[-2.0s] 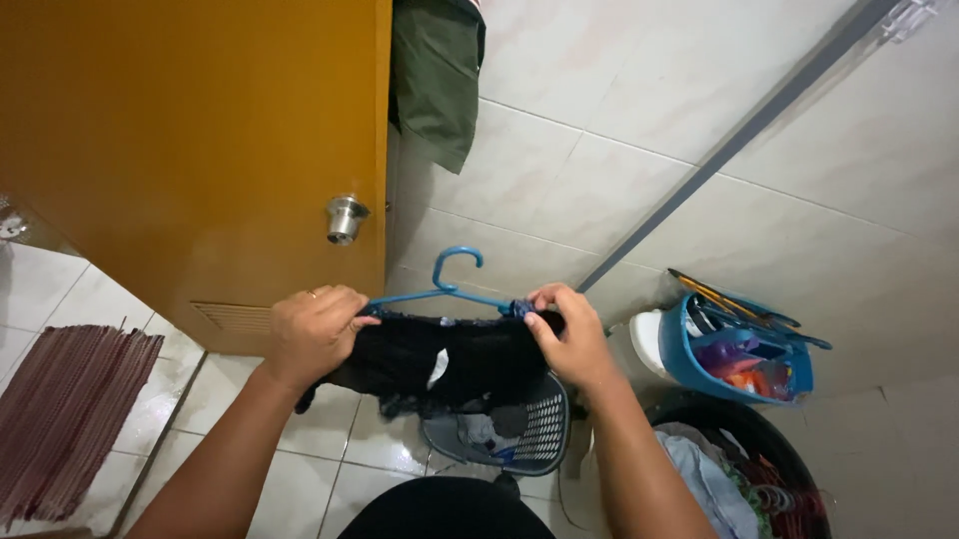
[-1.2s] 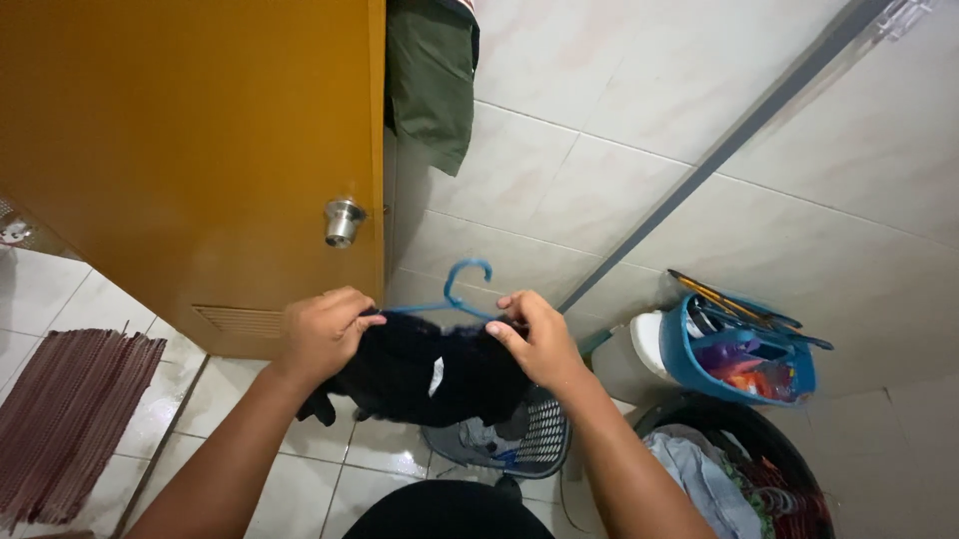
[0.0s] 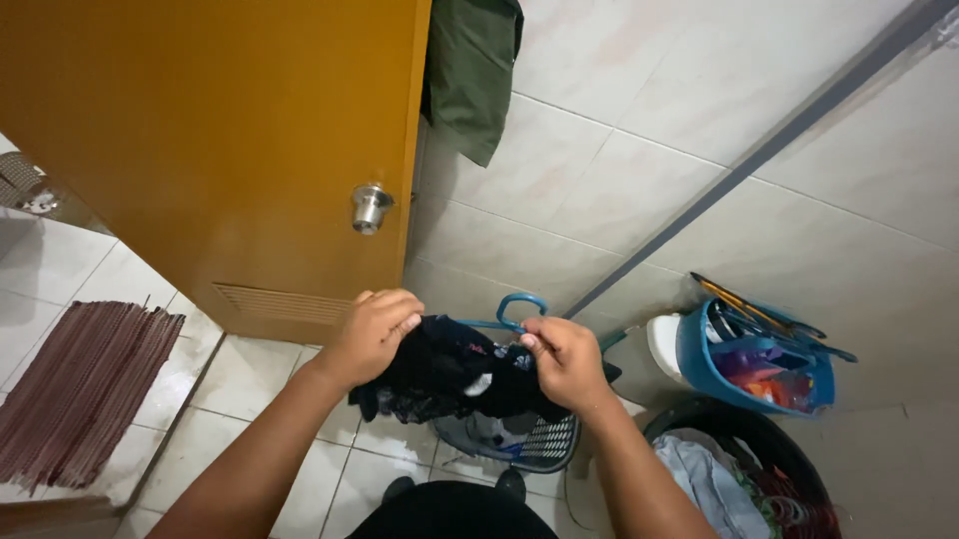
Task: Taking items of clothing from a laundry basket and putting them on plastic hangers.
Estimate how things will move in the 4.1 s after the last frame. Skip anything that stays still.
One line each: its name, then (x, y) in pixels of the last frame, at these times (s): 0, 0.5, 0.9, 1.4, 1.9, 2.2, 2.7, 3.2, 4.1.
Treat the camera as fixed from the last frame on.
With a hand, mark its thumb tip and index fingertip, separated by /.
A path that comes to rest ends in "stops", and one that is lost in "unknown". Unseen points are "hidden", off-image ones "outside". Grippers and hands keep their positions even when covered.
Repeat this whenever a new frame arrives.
black garment with white tag: (457, 377) (475, 380) (493, 394) (600, 445) (700, 447) (634, 462) (575, 493) (568, 511) outside
blue plastic hanger: (506, 323) (526, 331) (616, 381) (836, 454) outside outside (805, 518) (776, 487) (753, 463)
left hand: (416, 318)/(419, 311) (460, 320)/(464, 304) (555, 361)/(548, 354) (755, 419)/(771, 395) (841, 407)/(860, 348) (776, 444)/(780, 403) (674, 460)/(678, 417) (664, 471)/(665, 436) (542, 437)/(545, 427)
right hand: (523, 336)/(524, 329) (533, 347)/(537, 347) (601, 415)/(613, 394) (812, 473)/(824, 468) outside outside (778, 526)/(776, 523) (746, 498)/(743, 496) (580, 428)/(581, 413)

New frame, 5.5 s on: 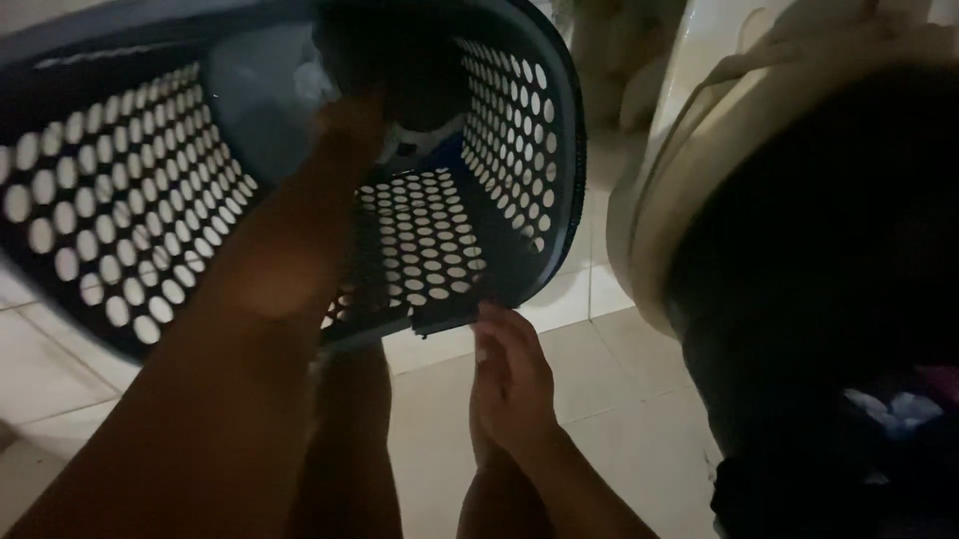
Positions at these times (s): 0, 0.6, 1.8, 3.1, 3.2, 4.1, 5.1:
dark grey shorts: (393, 67) (309, 509) hidden hidden hidden hidden hidden
left hand: (388, 132)/(377, 113) (286, 531)/(319, 478) unknown
right hand: (486, 347)/(484, 320) outside/(453, 456) unknown

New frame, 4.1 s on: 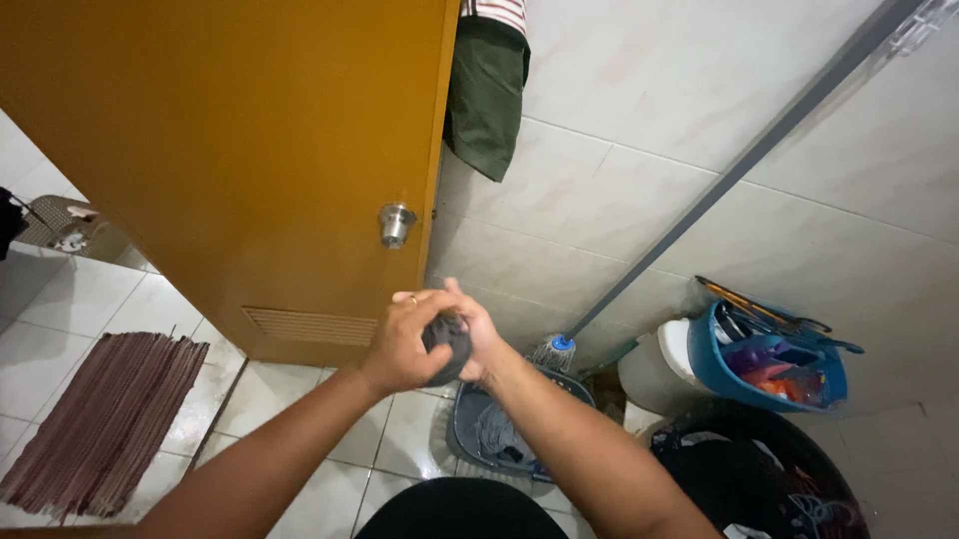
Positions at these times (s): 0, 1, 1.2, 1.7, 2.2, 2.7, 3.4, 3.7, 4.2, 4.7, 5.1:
dark grey shorts: (445, 346) (428, 328) (429, 328) (438, 305) (438, 333) (455, 367) (439, 340) (451, 348) (414, 344) (476, 348) (458, 361)
left hand: (441, 341)/(453, 322) (435, 408)/(433, 397) (436, 407)/(434, 398) (450, 389)/(440, 380) (386, 307)/(423, 304) (402, 342)/(408, 341) (392, 323)/(385, 310) (455, 296)/(448, 278) (330, 297)/(322, 269) (473, 377)/(450, 347) (429, 328)/(432, 321)
right hand: (440, 282)/(409, 300) (411, 305)/(408, 317) (414, 305)/(411, 318) (444, 293)/(436, 301) (445, 363)/(462, 321) (538, 309)/(526, 315) (539, 298)/(528, 299) (457, 404)/(447, 367) (505, 329)/(491, 327) (480, 311)/(478, 290) (529, 330)/(555, 324)

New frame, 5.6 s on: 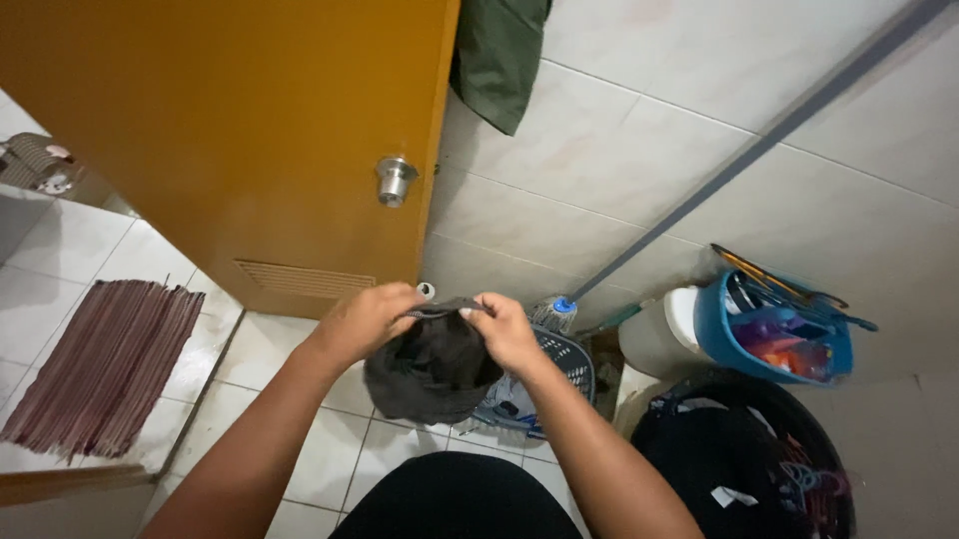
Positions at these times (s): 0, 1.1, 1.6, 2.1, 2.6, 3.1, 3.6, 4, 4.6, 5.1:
dark grey shorts: (432, 365) (488, 377) (506, 370) (489, 365) (483, 344) (573, 385) (648, 377) (654, 364) (666, 362) (646, 360)
black plastic hanger: (779, 280) (779, 280) (779, 280) (779, 280) (779, 280) (779, 280) (779, 280) (779, 280) (789, 287) (848, 284)
left hand: (414, 324)/(423, 303) (454, 313)/(453, 324) (420, 250)/(417, 224) (415, 314)/(430, 300) (404, 309)/(432, 313) (518, 325)/(527, 319) (643, 335)/(650, 318) (662, 338)/(666, 320) (658, 332)/(661, 316) (646, 334)/(647, 314)
right hand: (466, 314)/(466, 317) (524, 318)/(511, 333) (547, 327)/(528, 332) (558, 356)/(534, 317) (588, 331)/(594, 319) (640, 366)/(650, 349) (692, 386)/(690, 374) (833, 328)/(833, 324) (837, 305)/(835, 302) (887, 289)/(889, 284)

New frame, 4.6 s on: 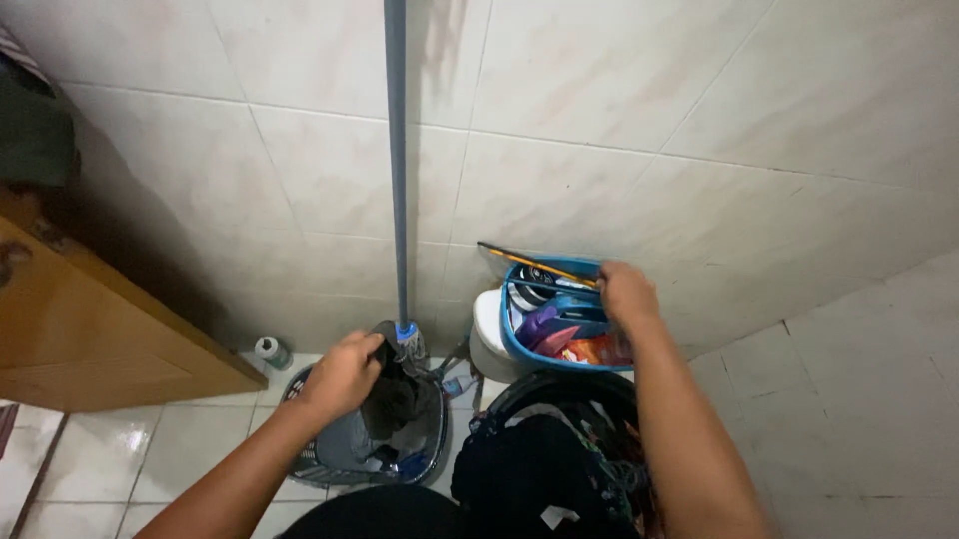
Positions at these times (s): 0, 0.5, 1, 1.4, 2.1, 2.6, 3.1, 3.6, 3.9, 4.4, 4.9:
dark grey shorts: (390, 392) (366, 395) (329, 379) (244, 393) (121, 446) outside outside outside (33, 426) (2, 434) (39, 427)
black plastic hanger: (551, 269) (587, 256) (496, 272) (391, 326) (266, 362) (172, 379) (111, 289) (44, 274) (22, 305) (89, 339) (118, 335)
left hand: (373, 361)/(379, 340) (358, 367)/(366, 341) (292, 355)/(296, 338) (218, 362)/(221, 325) (86, 385)/(108, 369) (68, 392)/(81, 372) outside outside outside outside outside
right hand: (600, 278)/(602, 274) (627, 252)/(628, 246) (537, 242)/(537, 233) (414, 283)/(412, 276) (242, 333)/(236, 329) (136, 349)/(141, 351) (140, 346)/(132, 350) (170, 409)/(182, 390) (211, 346)/(218, 332) (137, 339)/(130, 323) (136, 361)/(169, 347)

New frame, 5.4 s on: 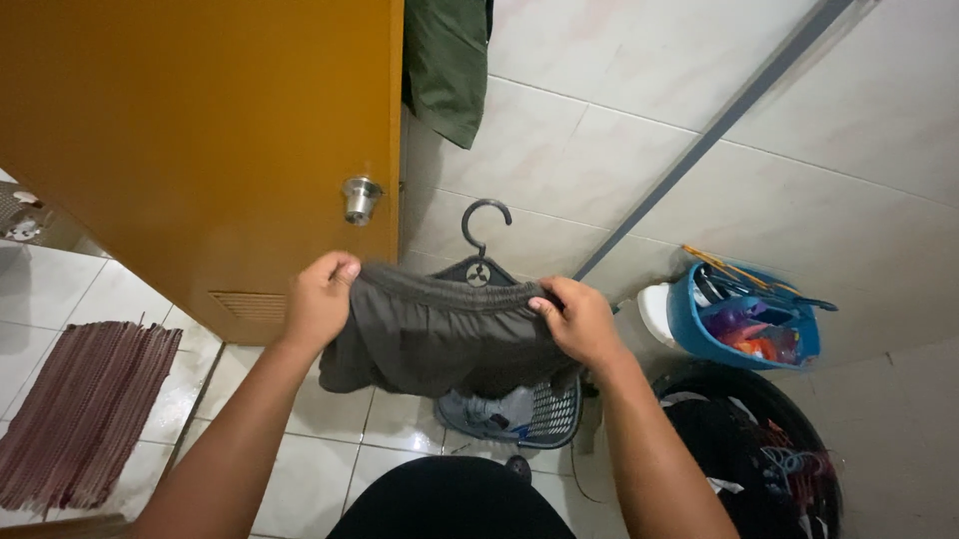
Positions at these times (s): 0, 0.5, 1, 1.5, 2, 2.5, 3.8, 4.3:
dark grey shorts: (442, 332) (459, 335) (511, 373) (550, 405) (702, 447) (736, 458) (690, 442) (690, 442)
black plastic hanger: (478, 273) (501, 289) (518, 335) (611, 367) (799, 419) (823, 443) hidden hidden
left hand: (353, 265)/(349, 264) (391, 290)/(386, 293) (501, 345)/(501, 333) (592, 370)/(582, 362) (766, 406)/(774, 380) (779, 392)/(785, 383) (551, 421)/(549, 418) (496, 394)/(494, 397)
right hand: (533, 302)/(541, 285) (550, 320)/(561, 302) (563, 361)/(577, 352) (642, 406)/(653, 384) (812, 442)/(821, 438) (848, 475)/(849, 476) (604, 418)/(602, 410) (532, 400)/(531, 390)

